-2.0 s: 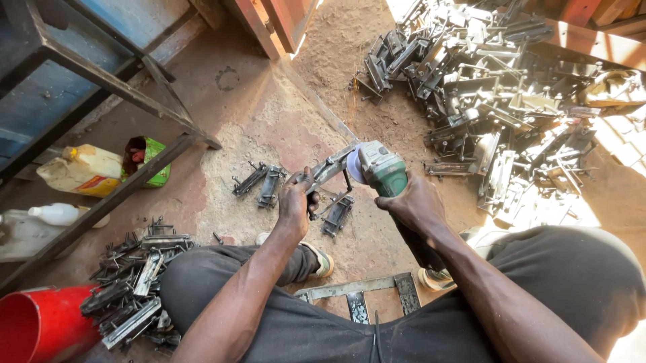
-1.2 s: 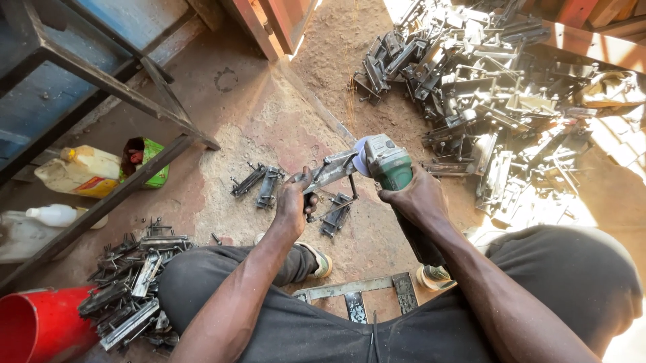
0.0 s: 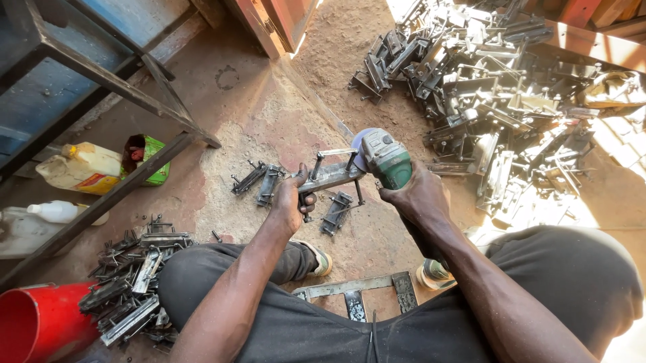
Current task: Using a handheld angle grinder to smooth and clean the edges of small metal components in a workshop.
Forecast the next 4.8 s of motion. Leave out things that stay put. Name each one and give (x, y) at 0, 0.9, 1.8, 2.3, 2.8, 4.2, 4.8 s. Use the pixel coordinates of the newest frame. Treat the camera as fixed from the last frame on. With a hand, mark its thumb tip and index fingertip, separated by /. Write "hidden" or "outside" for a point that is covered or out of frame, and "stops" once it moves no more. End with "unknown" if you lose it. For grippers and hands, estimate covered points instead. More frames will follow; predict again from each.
green angle grinder: (395, 174) (394, 177) (395, 177) (392, 179) (409, 173) stops
metal bracket with bolts: (329, 176) (327, 176) (324, 173) (320, 172) (310, 184) (313, 191) (310, 173)
left hand: (303, 161)/(307, 178) (302, 162)/(308, 177) (295, 161)/(304, 177) (293, 160)/(305, 174) (287, 163)/(288, 180) (319, 178)/(309, 179) (311, 188)/(306, 165)

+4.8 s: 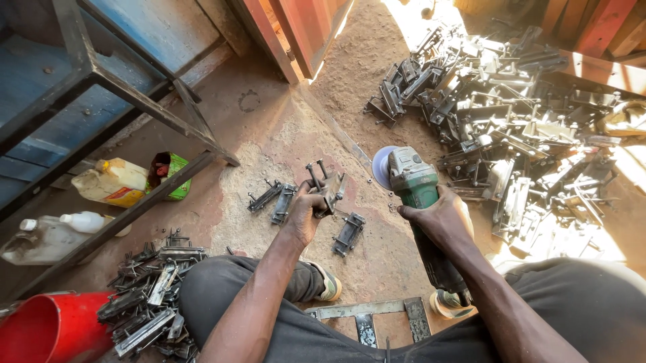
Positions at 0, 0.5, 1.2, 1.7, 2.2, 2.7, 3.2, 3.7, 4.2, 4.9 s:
green angle grinder: (420, 196) (419, 198) (404, 195) (387, 203) stops
metal bracket with bolts: (325, 194) (308, 177) (311, 178) (316, 187) (320, 187) stops
left hand: (326, 207)/(322, 185) (320, 205)/(309, 180) (287, 177)/(293, 173) (292, 182)/(296, 182) (297, 186)/(301, 185) (307, 181)/(311, 181) (308, 188)/(309, 188) stops
right hand: (388, 212)/(417, 201) (388, 214)/(412, 203) (377, 210)/(399, 198) (363, 220)/(381, 204) stops

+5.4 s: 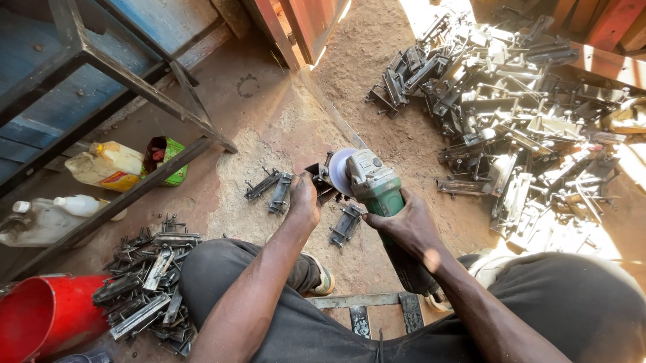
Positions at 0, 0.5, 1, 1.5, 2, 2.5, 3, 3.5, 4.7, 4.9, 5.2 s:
green angle grinder: (386, 202) (388, 202) (389, 203) (385, 202) (390, 201) (390, 202) (388, 201) (391, 201) (400, 201) stops
left hand: (310, 175)/(310, 175) (311, 175)/(312, 173) (301, 176)/(302, 177) (303, 178)/(302, 178) (298, 176)/(297, 178) (292, 176)/(293, 178) (294, 173)/(295, 173) (292, 174)/(292, 174) stops
right hand: (360, 222)/(380, 202) (362, 222)/(380, 202) (366, 218)/(385, 202) (361, 220)/(381, 199) (371, 218)/(392, 199) (368, 217)/(389, 201) (365, 216)/(387, 199) (370, 216)/(392, 199) (379, 214)/(400, 200) stops

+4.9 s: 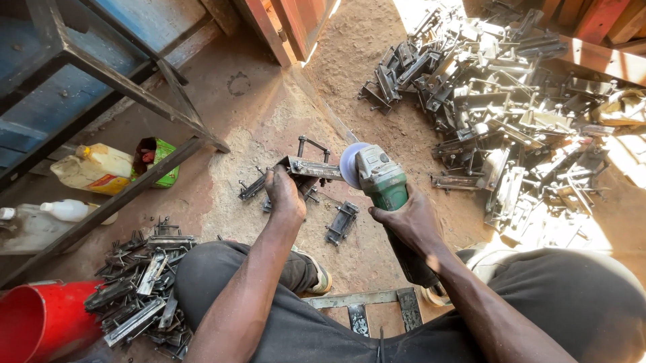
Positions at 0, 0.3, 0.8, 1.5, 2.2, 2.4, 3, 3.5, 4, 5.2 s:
left hand: (279, 174)/(280, 173) (280, 172)/(281, 171) (280, 172)/(281, 172) (275, 166)/(276, 165) (280, 168)/(282, 168) (284, 169)/(286, 170) (275, 165)/(277, 165) (282, 160)/(281, 159) (277, 161)/(278, 158) (276, 165)/(277, 163)

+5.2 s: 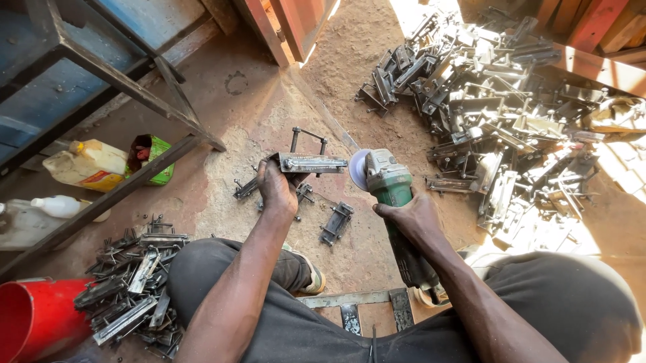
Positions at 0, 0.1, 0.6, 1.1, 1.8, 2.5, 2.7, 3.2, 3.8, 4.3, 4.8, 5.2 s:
green angle grinder: (395, 197) (393, 196) (398, 197) (442, 155) (506, 139) (551, 149) (549, 146) (496, 121) (405, 151) (419, 179) (419, 192) (399, 203)
metal bracket with bolts: (309, 164) (312, 164) (315, 168) (314, 193) (332, 197) stops
metal bracket with bolts: (451, 186) (451, 186) (451, 186) (451, 186) (451, 186) (455, 186) (449, 197) (393, 181) (298, 179) (334, 168) (350, 177) (333, 183)
left hand: (274, 162)/(275, 160) (276, 162)/(276, 160) (282, 161)/(283, 162) (305, 189)/(302, 191) (424, 213)/(425, 205) (449, 209)/(444, 201) (440, 210)/(434, 211) (399, 186)/(380, 170) (289, 175)/(300, 174) (345, 182)/(328, 182) (353, 191)/(343, 180) (344, 190)/(335, 180)
right hand: (371, 212)/(391, 200) (370, 213)/(391, 201) (375, 210)/(396, 198) (420, 173)/(444, 155) (477, 147)/(514, 139) (520, 159)/(555, 153) (516, 151)/(551, 147) (468, 130)/(497, 122) (375, 150)/(393, 147) (393, 193)/(415, 184) (398, 204)/(415, 193) (373, 217)/(391, 204)

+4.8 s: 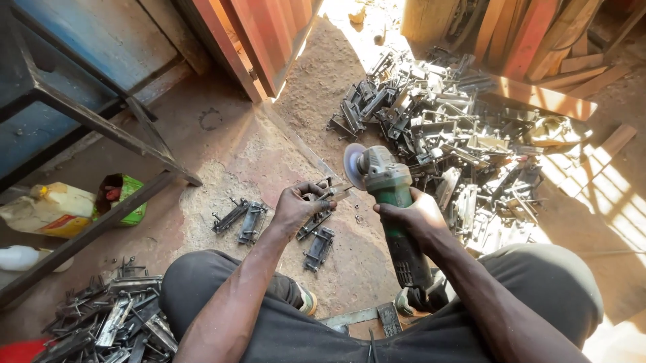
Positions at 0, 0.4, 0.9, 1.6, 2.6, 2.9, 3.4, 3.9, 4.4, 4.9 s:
green angle grinder: (393, 199) (376, 209) (374, 209) (375, 208) (376, 207) (379, 205) (383, 202) (383, 201) (385, 200) (391, 196)
metal bracket with bolts: (331, 192) (313, 203) (312, 206) (315, 205) (318, 205) (323, 202) (326, 199) (328, 197) (321, 188) (324, 182)
left hand: (334, 204)/(325, 195) (327, 204)/(318, 196) (323, 204)/(314, 198) (324, 205)/(316, 198) (325, 203)/(316, 198) (326, 204)/(317, 198) (328, 203)/(320, 197) (328, 203)/(319, 198) (317, 191)/(309, 189) (318, 191)/(310, 188)
right hand: (376, 210)/(390, 201) (356, 223)/(370, 211) (353, 225)/(368, 213) (353, 225)/(370, 211) (352, 223)/(369, 211) (354, 219)/(371, 210) (357, 214)/(376, 207) (359, 212)/(377, 206) (362, 209)/(379, 205) (364, 204)/(382, 200)

